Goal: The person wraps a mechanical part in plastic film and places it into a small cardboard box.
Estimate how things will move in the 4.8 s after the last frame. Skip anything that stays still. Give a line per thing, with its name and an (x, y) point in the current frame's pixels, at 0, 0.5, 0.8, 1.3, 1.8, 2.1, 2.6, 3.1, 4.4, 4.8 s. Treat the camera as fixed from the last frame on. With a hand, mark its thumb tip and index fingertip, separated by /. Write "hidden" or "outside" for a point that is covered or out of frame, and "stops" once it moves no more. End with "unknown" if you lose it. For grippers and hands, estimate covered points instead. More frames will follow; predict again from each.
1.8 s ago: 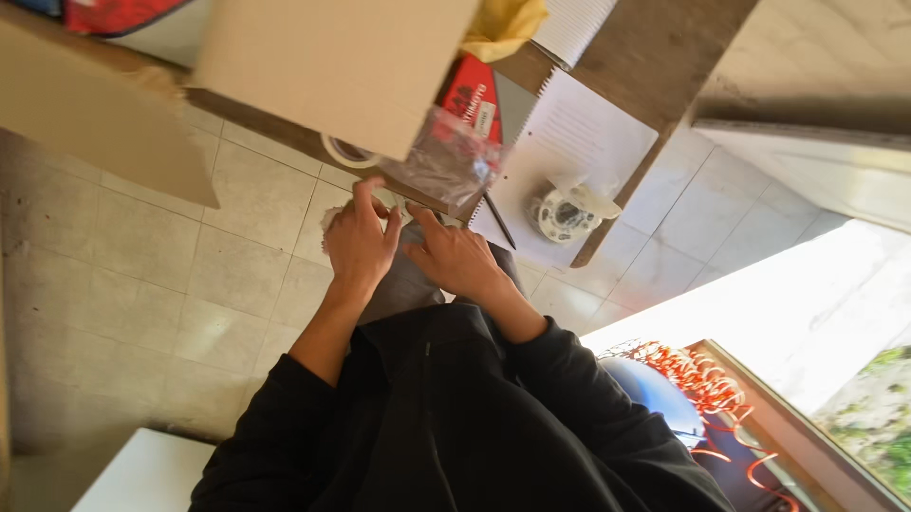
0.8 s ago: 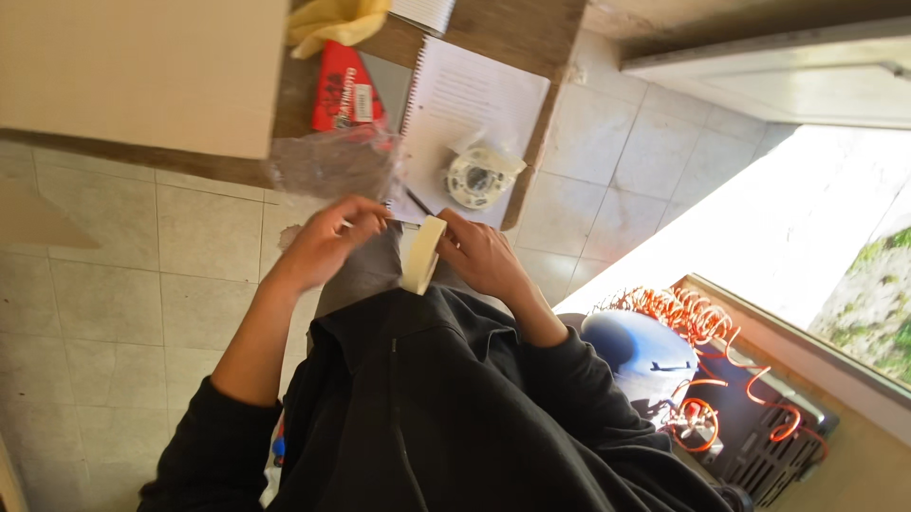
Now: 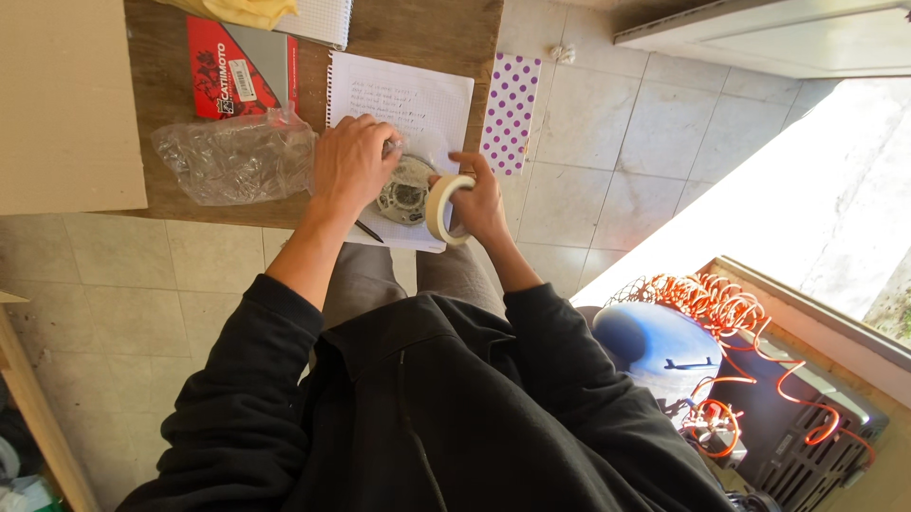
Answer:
masking tape roll: (450, 209) (452, 216) (441, 210) (431, 211) (434, 218) (445, 227) (419, 213) (343, 176) (363, 206) (402, 239)
left hand: (399, 154)/(394, 145) (378, 174)/(376, 172) (411, 220)/(419, 141) (408, 191)/(403, 170) (405, 187)/(406, 171) (400, 192)/(398, 174) (405, 256)/(400, 220) (374, 236)/(370, 193) (398, 251)/(387, 216) (419, 269)/(405, 226)
right hand: (426, 178)/(450, 156) (455, 200)/(458, 194) (427, 199)/(456, 149) (428, 187)/(430, 183) (429, 192)/(428, 189) (434, 202)/(441, 189) (430, 182)/(425, 175) (364, 216)/(384, 199) (413, 237)/(427, 212) (458, 229)/(464, 224)

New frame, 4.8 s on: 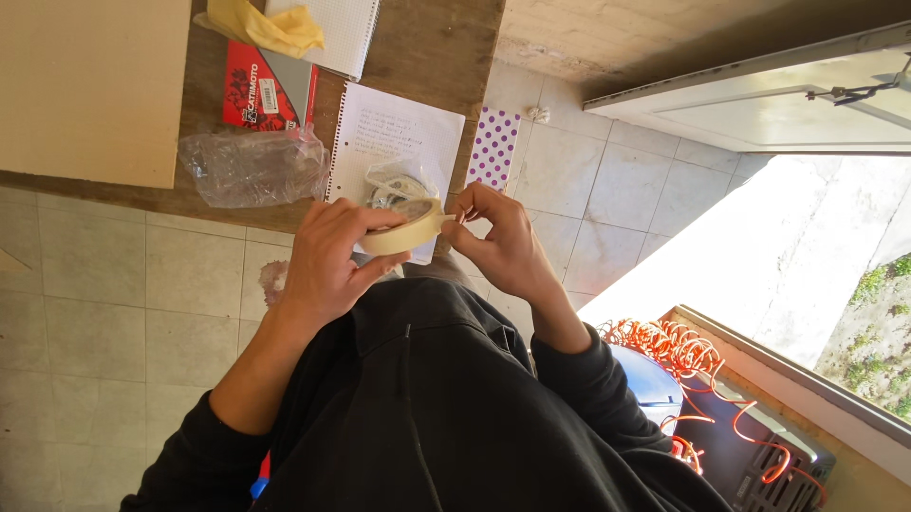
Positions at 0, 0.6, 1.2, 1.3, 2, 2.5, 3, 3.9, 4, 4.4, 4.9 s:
masking tape roll: (401, 226) (365, 239) (314, 222) (306, 223) (298, 231) (302, 236) (329, 254) (372, 118) (369, 121) (353, 108) (353, 108)
strip of masking tape: hidden (430, 231) (399, 244) (394, 246) (357, 262) (355, 261) (376, 256) (454, 219) (450, 224) (451, 242) (443, 207)
left hand: (413, 256)/(404, 217) (399, 246)/(398, 218) (346, 230)/(342, 208) (333, 231)/(328, 209) (327, 243)/(313, 221) (338, 235)/(318, 220) (345, 242)/(351, 232) (368, 95)/(363, 84) (373, 102)/(367, 88) (418, 178)/(407, 142) (405, 190)/(397, 191)
right hand: (448, 227)/(454, 223) (451, 243)/(465, 231) (347, 232)/(369, 222) (346, 230)/(362, 231) (334, 245)/(346, 225) (328, 242)/(351, 229) (359, 245)/(370, 243) (485, 191)/(458, 206) (475, 198)/(454, 213) (465, 202)/(443, 233) (460, 192)/(447, 201)

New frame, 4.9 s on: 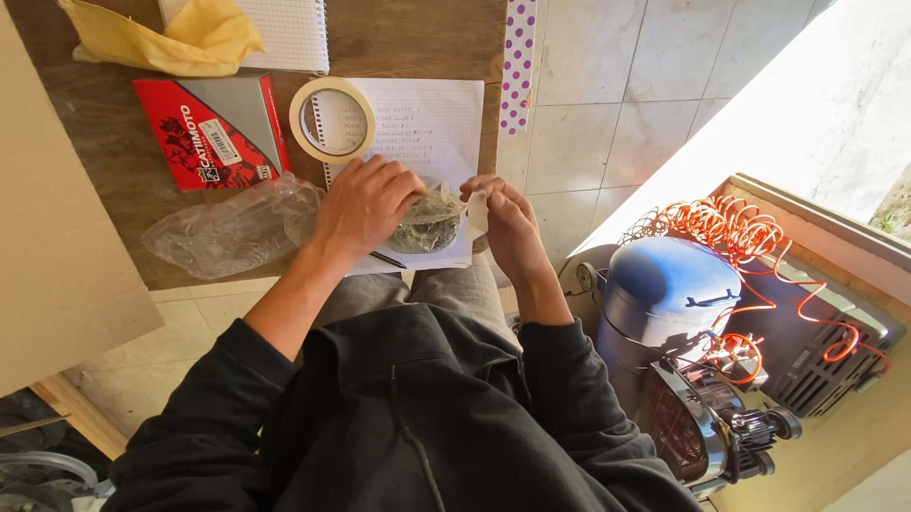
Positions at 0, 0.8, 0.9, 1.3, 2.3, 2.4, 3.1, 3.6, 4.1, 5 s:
strip of masking tape: (477, 213) (435, 207) (434, 208) (454, 198) (431, 204) (430, 206) (431, 205) (429, 200) (431, 201) (442, 204)
left hand: (424, 194)/(414, 195) (421, 215)/(423, 199) (419, 213)/(421, 201) (422, 210)/(417, 184) (415, 193)/(407, 206) (417, 197)/(407, 209) (414, 203)/(422, 185) (415, 208)/(415, 183) (416, 203)/(423, 181) (421, 229)/(431, 197)
right hand: (495, 193)/(479, 201) (432, 196)/(437, 193) (431, 195)/(434, 194) (462, 182)/(459, 190) (429, 194)/(434, 189) (428, 194)/(435, 192) (428, 209)/(445, 178) (422, 215)/(433, 181) (426, 227)/(449, 178) (456, 213)/(461, 194)

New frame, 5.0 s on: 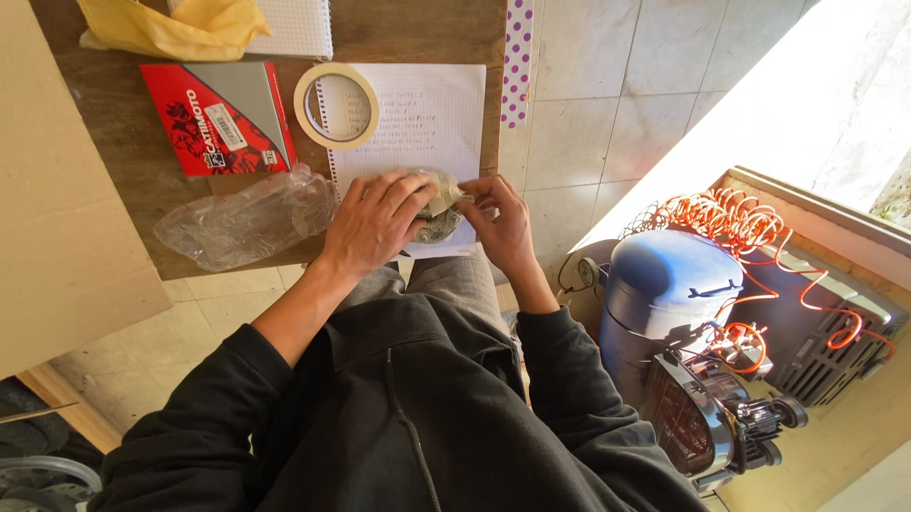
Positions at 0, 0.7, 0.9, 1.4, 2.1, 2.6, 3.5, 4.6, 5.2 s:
strip of masking tape: (444, 195) (432, 188) (432, 192) (433, 190) (433, 194) (435, 194) (421, 187) stops
left hand: (423, 221)/(433, 187) (430, 209)/(428, 207) (442, 223)/(428, 213) (433, 212)/(430, 205) (436, 210)/(427, 194) (427, 206)/(415, 216) (430, 223)/(434, 204) (406, 201)/(395, 201) (434, 227)/(437, 199)
right hand: (458, 204)/(462, 185) (449, 213)/(443, 186) (447, 205)/(442, 198) (444, 207)/(436, 191) (439, 204)/(438, 200) (443, 210)/(441, 209) (436, 193)/(438, 185) (428, 198)/(428, 198) (434, 205)/(448, 192)

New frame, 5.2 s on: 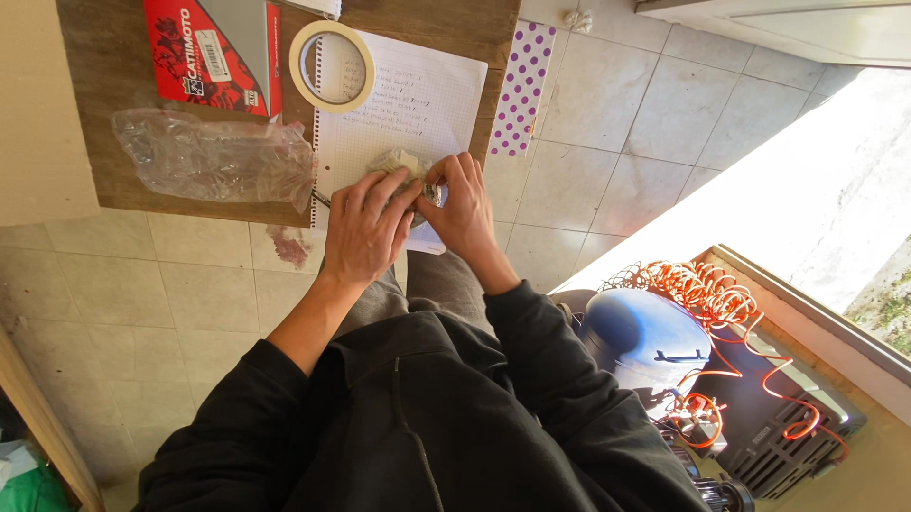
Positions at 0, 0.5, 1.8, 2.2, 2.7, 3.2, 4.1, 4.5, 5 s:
masking tape roll: (332, 67) (332, 67) (357, 65) (363, 196) (343, 239) (318, 256) (339, 322) (384, 333) (376, 300)
left hand: (411, 210)/(421, 182) (416, 229)/(418, 186) (491, 476)/(477, 450) (378, 215)/(347, 142) (355, 261)/(346, 217) (325, 281)/(319, 245) (367, 299)/(386, 285) (410, 312)/(430, 304) (383, 261)/(403, 255)
right hand: (418, 193)/(435, 182) (398, 144)/(412, 123) (357, 109)/(385, 95) (381, 206)/(399, 199) (350, 263)/(374, 212) (331, 272)/(352, 230) (377, 323)/(388, 311) (422, 340)/(438, 326) (413, 329)/(428, 261)

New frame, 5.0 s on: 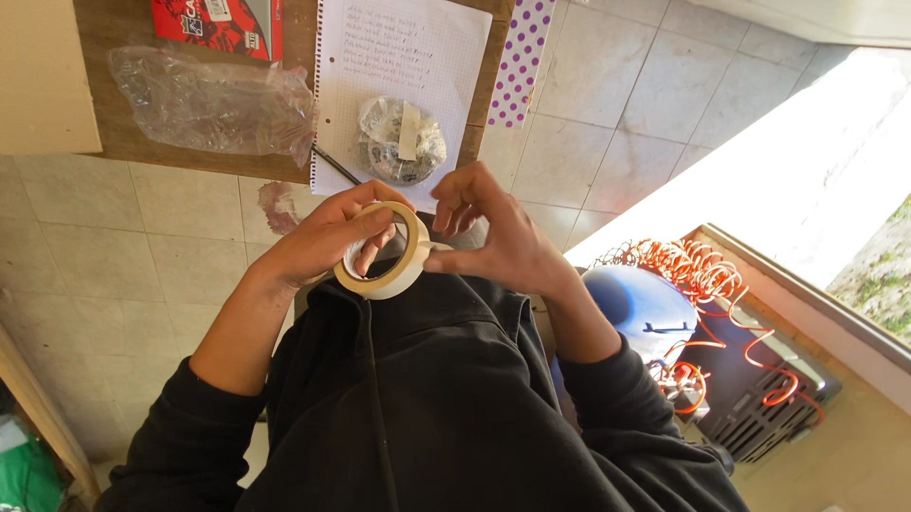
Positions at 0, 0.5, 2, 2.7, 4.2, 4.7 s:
masking tape roll: (382, 249) (324, 232) (314, 185) (329, 220) (375, 2) (375, 2)
strip of masking tape: hidden hidden (375, 210) (387, 222) (450, 92) (432, 83)
left hand: (389, 209)/(408, 206) (324, 190)/(350, 188) (355, 218)/(348, 193) (369, 227)/(369, 213) (397, 134)/(399, 132) (417, 143)/(409, 122)
right hand: (421, 270)/(436, 206) (355, 235)/(366, 223) (391, 211)/(433, 171) (379, 224)/(392, 217) (426, 153)/(468, 96) (410, 150)/(445, 92)

